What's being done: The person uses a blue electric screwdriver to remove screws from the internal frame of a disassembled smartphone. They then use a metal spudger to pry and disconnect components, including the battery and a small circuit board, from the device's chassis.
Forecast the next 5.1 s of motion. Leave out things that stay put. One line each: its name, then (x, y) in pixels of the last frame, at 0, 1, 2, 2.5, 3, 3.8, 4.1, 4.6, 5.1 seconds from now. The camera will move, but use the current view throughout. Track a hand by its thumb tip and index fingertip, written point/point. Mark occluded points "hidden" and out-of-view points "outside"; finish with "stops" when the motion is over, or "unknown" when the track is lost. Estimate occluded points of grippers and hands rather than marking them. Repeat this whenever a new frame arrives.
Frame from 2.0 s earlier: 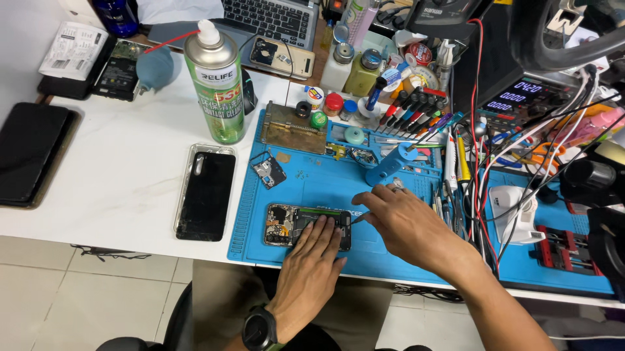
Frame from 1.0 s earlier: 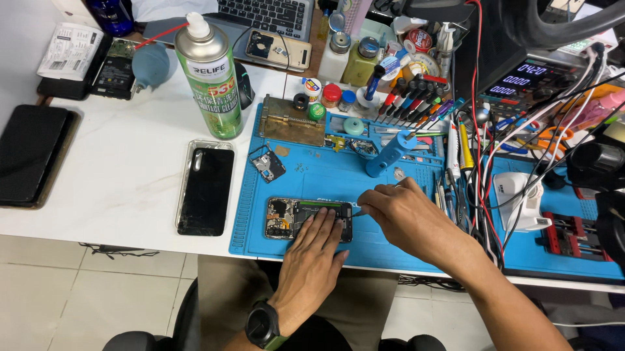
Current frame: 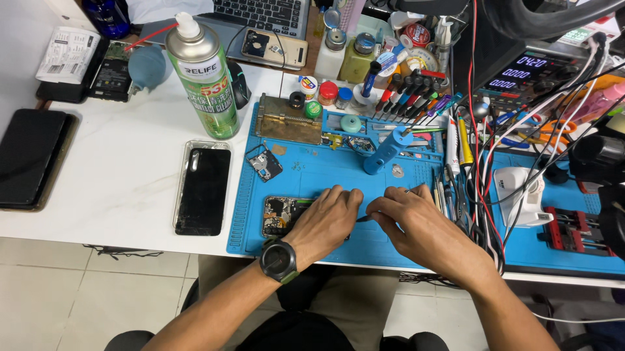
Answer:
silver precision screwdriver with red cap: (367, 218) (355, 218) (360, 212) (354, 217) (359, 214) (362, 214) (357, 219) (362, 216) (371, 216)
left hand: (340, 216)/(356, 204) (287, 183)/(302, 147) (343, 266)/(340, 230) (343, 267)/(338, 231) (344, 266)/(340, 229) (343, 267)/(339, 231) (343, 261)/(338, 231) (351, 229)/(346, 226) (298, 181)/(305, 173)
right hand: (377, 223)/(373, 226) (355, 208)/(349, 209) (346, 218)/(353, 199) (350, 219)/(350, 207) (365, 217)/(353, 207) (357, 224)/(357, 204) (353, 215)/(367, 213) (372, 218)/(366, 216) (383, 221)/(381, 222)

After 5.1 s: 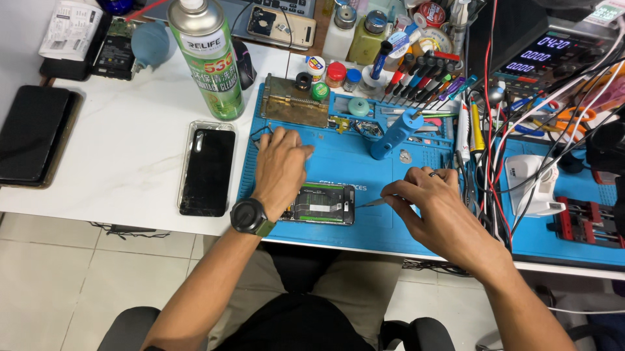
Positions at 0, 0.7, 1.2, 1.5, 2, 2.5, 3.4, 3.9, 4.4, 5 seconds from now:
silver precision screwdriver with red cap: (378, 202) (370, 215) (369, 216) (369, 216) (370, 216) (371, 216) (368, 218) (368, 218) (369, 218) (360, 221)
left hand: (304, 166)/(311, 158) (342, 250)/(346, 227) stops
right hand: (390, 206)/(388, 208) (377, 214)/(375, 214) (375, 214)/(375, 215) (376, 216)/(375, 213) (379, 217)/(375, 213) (378, 216)/(376, 214) (375, 217)/(375, 215) (375, 218)/(375, 217) (376, 217)/(375, 215) (362, 214)/(350, 199)

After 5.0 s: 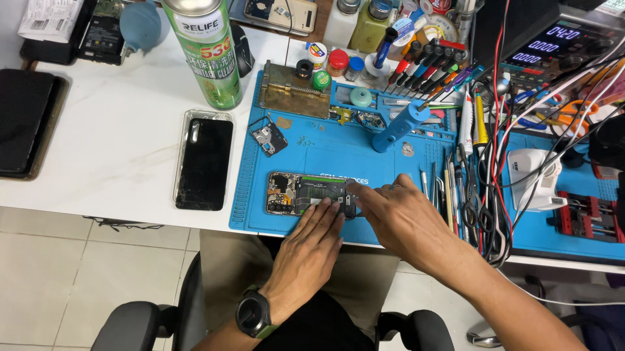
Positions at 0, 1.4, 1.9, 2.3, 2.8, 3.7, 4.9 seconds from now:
left hand: (341, 245)/(344, 221) (340, 244)/(344, 220) (341, 243)/(344, 219) (341, 238)/(344, 217) (344, 215)/(345, 214) (298, 149)/(308, 145) (353, 285)/(340, 228)
right hand: (364, 208)/(352, 192) (388, 214)/(365, 202) (359, 224)/(363, 206) (367, 215)/(372, 212) (388, 212)/(377, 210) (377, 210)/(371, 212) (344, 217)/(360, 204)

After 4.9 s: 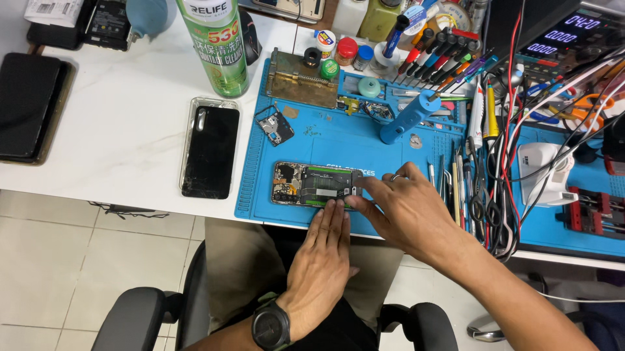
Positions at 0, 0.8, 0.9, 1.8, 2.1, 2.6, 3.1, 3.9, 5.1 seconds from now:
silver precision screwdriver with red cap: (371, 202) (367, 205) (366, 206) (367, 203) (368, 205) (363, 203) (368, 201) (363, 205) (418, 213)
left hand: (358, 276)/(346, 218) (348, 259)/(346, 220) (350, 259)/(346, 219) (349, 216)/(345, 209) (351, 212)/(353, 203) (349, 212)/(351, 204) (348, 211)/(353, 205) (345, 215)/(350, 202) (364, 212)/(358, 215)
right hand: (351, 207)/(367, 194) (362, 211)/(347, 194) (365, 220)/(357, 192) (366, 218)/(359, 194) (364, 218)/(365, 204) (368, 207)/(361, 202) (362, 212)/(363, 197) (371, 214)/(362, 205) (439, 218)/(429, 214)

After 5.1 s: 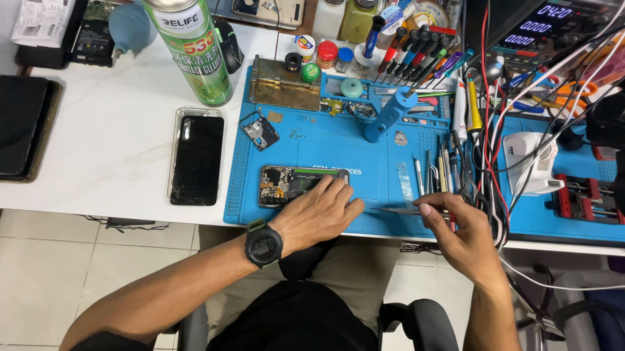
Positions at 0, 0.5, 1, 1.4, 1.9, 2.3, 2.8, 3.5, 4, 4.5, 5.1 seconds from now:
silver precision screwdriver with red cap: (405, 210) (405, 209) (401, 210) (405, 211) (400, 212) (399, 211) (397, 183) (385, 179) stops
metal utility knife with yellowish handle: (441, 174) (441, 174) (441, 174) (441, 174) (441, 174) (441, 174) (441, 174) (448, 169) (467, 162) (474, 200) (385, 196)
left hand: (351, 211)/(346, 214) (354, 209)/(347, 212) (354, 215)/(346, 217) (351, 210)/(350, 213) (288, 143)/(302, 133) (291, 141)/(306, 131) (304, 187)/(305, 164) (299, 226)/(291, 172) (305, 225)/(291, 175) (308, 228)/(294, 182) (344, 288)/(340, 233)
right hand: (424, 212)/(415, 209) (422, 212)/(414, 210) (415, 211)/(408, 209) (420, 212)/(412, 209) (418, 214)/(409, 211) (415, 213)/(407, 210) (405, 202)/(403, 188) (444, 192)/(448, 183) (475, 192)/(477, 173) (485, 209)/(467, 196) (393, 222)/(386, 199)

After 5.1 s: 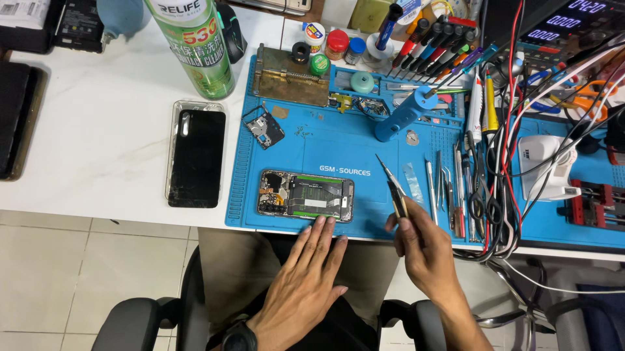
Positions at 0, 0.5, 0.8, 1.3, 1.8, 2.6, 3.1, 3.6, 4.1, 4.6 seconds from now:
metal utility knife with yellowish handle: (398, 203) (394, 210) (386, 212) (382, 245) (366, 252) (359, 254) (395, 239) (374, 255) (397, 245) (396, 248)
left hand: (350, 294)/(348, 240) (341, 234)/(333, 182) (343, 229)/(336, 173) (344, 226)/(340, 179) (340, 227)/(342, 181) (338, 226)/(340, 184) (341, 228)/(343, 185) (340, 229)/(342, 186) (343, 228)/(344, 188) (341, 226)/(338, 179)
right hand: (405, 229)/(397, 203) (388, 220)/(379, 203) (372, 211)/(367, 205) (372, 210)/(369, 202) (365, 209)/(363, 203) (362, 210)/(360, 208) (366, 206)/(361, 206) (364, 210)/(362, 203) (367, 207)/(363, 205) (379, 211)/(379, 198)

